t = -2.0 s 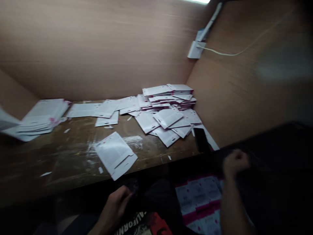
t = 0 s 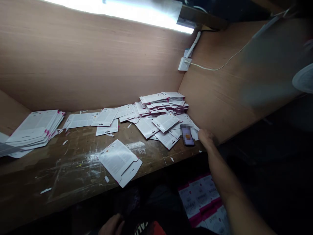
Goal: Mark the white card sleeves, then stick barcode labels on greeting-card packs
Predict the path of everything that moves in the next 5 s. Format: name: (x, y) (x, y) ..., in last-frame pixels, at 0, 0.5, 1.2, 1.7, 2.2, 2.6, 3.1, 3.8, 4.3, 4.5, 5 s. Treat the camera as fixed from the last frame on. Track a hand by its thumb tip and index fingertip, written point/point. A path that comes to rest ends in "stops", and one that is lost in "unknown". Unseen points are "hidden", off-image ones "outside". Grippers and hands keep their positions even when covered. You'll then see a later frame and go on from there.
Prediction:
pink and white birthday card pack bundle: (120, 163) (120, 163) (89, 193) (99, 184) (100, 182) (98, 177) (56, 222) (79, 182) (80, 183) (78, 185) (64, 162)
long white paper strip: (197, 132) (210, 159) (111, 165) stops
pink and white birthday card pack: (105, 117) (105, 117) (105, 117) (105, 117) (105, 117) (105, 117) (105, 117) (108, 119) (107, 122) (105, 120) (70, 127)
pink and white birthday card pack: (107, 129) (107, 129) (107, 129) (107, 129) (107, 129) (107, 129) (107, 129) (107, 129) (108, 132) (108, 133) (110, 138)
right hand: (202, 134)/(201, 135) (214, 169)/(212, 173) (138, 155)/(136, 152) (123, 195)/(114, 187) (122, 190)/(119, 190) (115, 180)/(118, 178) (92, 203)/(88, 210) (112, 133)/(103, 125) (113, 131)/(102, 127) (104, 126)/(101, 125) (73, 130)/(72, 129)

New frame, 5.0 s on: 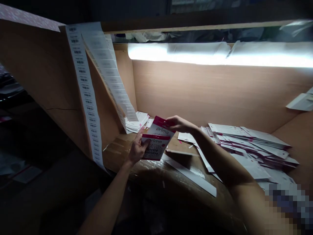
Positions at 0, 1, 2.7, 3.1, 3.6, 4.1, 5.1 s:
pink and white birthday card pack bundle: (155, 148) (139, 162) (139, 167) (140, 171) (149, 170) (156, 162) (160, 158)
long white paper strip: hidden hidden hidden (177, 164) (183, 158) (166, 159) (174, 143)
pink and white birthday card pack: (181, 147) (179, 161) hidden hidden hidden hidden hidden
left hand: (149, 141)/(147, 134) (130, 153)/(129, 154) (140, 168)/(136, 166) (140, 170)/(135, 167) (149, 169)/(144, 164) (156, 161)/(150, 156) (152, 166)/(156, 162)
right hand: (167, 130)/(164, 128) (165, 127)/(163, 126) (188, 234)/(175, 195) (173, 159)/(176, 159) (179, 154)/(180, 160) (171, 158)/(175, 161) (167, 156)/(163, 154)

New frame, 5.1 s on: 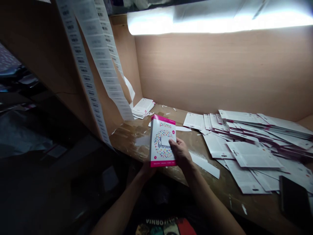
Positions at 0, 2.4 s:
pink and white birthday card pack bundle: (163, 142) (63, 155)
long barcode label strip: (86, 75) (150, 86)
left hand: (155, 148)/(159, 145) (68, 161)/(59, 160)
right hand: (169, 140)/(166, 138) (158, 58)/(168, 63)

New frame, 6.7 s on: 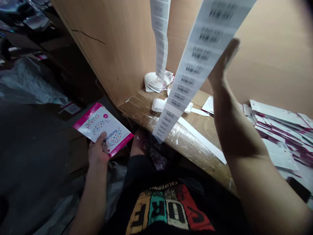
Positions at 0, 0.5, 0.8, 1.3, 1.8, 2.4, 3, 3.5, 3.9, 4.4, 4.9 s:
pink and white birthday card pack bundle: hidden (103, 132) (107, 131) (99, 135) (102, 136) (142, 124) (189, 110) (188, 117) (183, 122) (181, 127) (180, 155)
long barcode label strip: hidden (178, 62) (181, 61) (184, 58) (195, 8) (195, 52) (204, 63) (211, 69) (203, 74) (205, 83) (241, 82)
small barcode sticker: hidden hidden hidden hidden hidden hidden hidden hidden hidden (202, 175) (194, 162)

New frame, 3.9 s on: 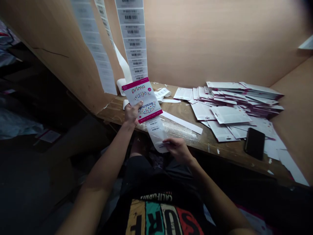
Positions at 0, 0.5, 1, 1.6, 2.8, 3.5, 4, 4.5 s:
pink and white birthday card pack bundle: (142, 101) (143, 105) (141, 121) (170, 133) (220, 148) (257, 160) (270, 151) (275, 156)
long barcode label strip: (137, 59) (135, 61) (134, 27) stops
black smartphone: (255, 143) (255, 143) (255, 143) (255, 143) outside (285, 172) hidden hidden
stack of pink and white card packs: hidden hidden hidden (202, 108) (202, 108) (202, 108) (202, 108) (199, 92)
small barcode sticker: hidden (173, 142) (159, 129) (175, 136) hidden hidden hidden hidden
left hand: (144, 101)/(140, 99) (145, 105)/(141, 102) (144, 121)/(141, 119) (174, 135)/(168, 132) (219, 145)/(217, 137) (248, 156)/(244, 143) (198, 117)/(207, 110) (193, 93)/(195, 94)
right hand: (165, 145)/(162, 143) (176, 148)/(173, 147) (164, 127)/(166, 127) (177, 135)/(180, 131) outside (282, 174)/(294, 168) (256, 149)/(261, 141) unknown

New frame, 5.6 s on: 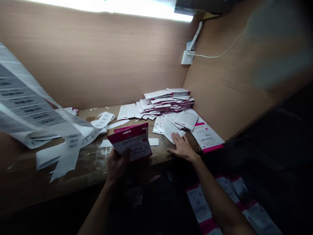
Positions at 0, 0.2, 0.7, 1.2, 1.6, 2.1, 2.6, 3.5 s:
stack of pink and white card packs: (131, 144) (130, 143) (138, 145) (129, 151) (126, 150) (134, 151) (133, 152) (139, 151)
pink and white birthday card pack: (171, 131) (172, 148) (156, 132) hidden hidden hidden hidden hidden
left hand: (130, 148)/(126, 146) (128, 148)/(127, 146) (130, 153)/(125, 146) (126, 161)/(121, 154) (129, 160)/(114, 148) (130, 159)/(119, 150) (124, 159)/(108, 149) (131, 158)/(121, 149)
right hand: (165, 152)/(167, 136) (183, 158)/(176, 151) (174, 124)/(161, 116) (145, 138)/(134, 135) (135, 137)/(136, 137) (149, 135)/(147, 134) (149, 135)/(147, 133) (155, 137)/(144, 133)

